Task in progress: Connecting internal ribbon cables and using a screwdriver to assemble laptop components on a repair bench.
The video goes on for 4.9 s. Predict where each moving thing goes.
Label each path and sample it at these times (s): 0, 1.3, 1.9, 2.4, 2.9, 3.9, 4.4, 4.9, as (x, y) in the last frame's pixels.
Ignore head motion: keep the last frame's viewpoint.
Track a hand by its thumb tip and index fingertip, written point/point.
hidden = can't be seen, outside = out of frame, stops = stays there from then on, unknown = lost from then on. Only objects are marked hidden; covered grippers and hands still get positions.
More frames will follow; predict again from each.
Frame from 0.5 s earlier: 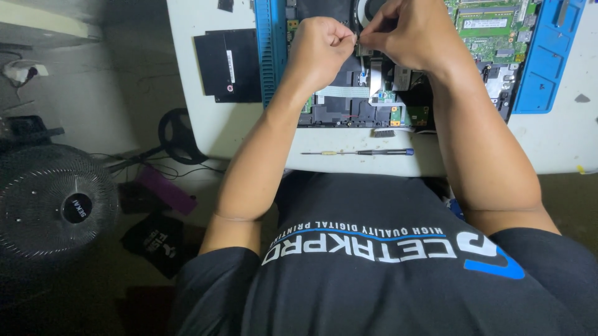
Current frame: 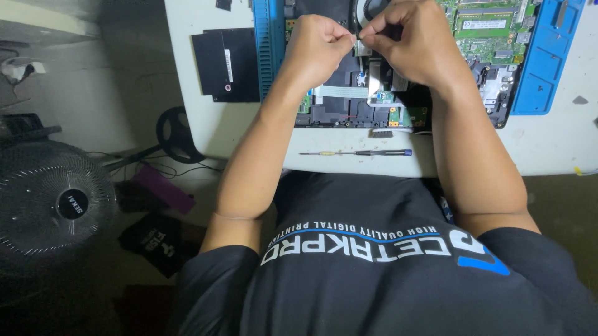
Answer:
thin black laptop cable: (357, 37) (354, 38) (357, 36) (360, 34) (360, 36) (356, 36) (359, 38) (369, 34)
left hand: (352, 36)/(356, 51) (350, 31)/(351, 46) (351, 30)/(354, 30) (358, 28)/(346, 61) (355, 29)/(347, 52) (346, 39)/(343, 54) (353, 35)/(348, 47) (346, 21)/(356, 32)
right hand: (364, 34)/(363, 36) (351, 40)/(360, 35) (356, 36)/(363, 41) (355, 34)/(361, 43) (371, 42)/(364, 43) (374, 38)/(367, 41) (391, 39)/(369, 39) (393, 35)/(379, 35)

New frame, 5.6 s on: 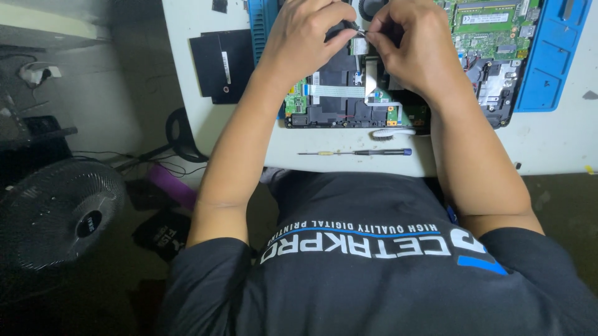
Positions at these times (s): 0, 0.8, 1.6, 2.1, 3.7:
left hand: (353, 29)/(347, 22) (353, 26)/(349, 34) (352, 20)/(341, 32) (347, 44)/(347, 31) outside
right hand: (372, 35)/(376, 36) (375, 32)/(374, 34) (388, 31)/(374, 30) (416, 21)/(403, 19) outside

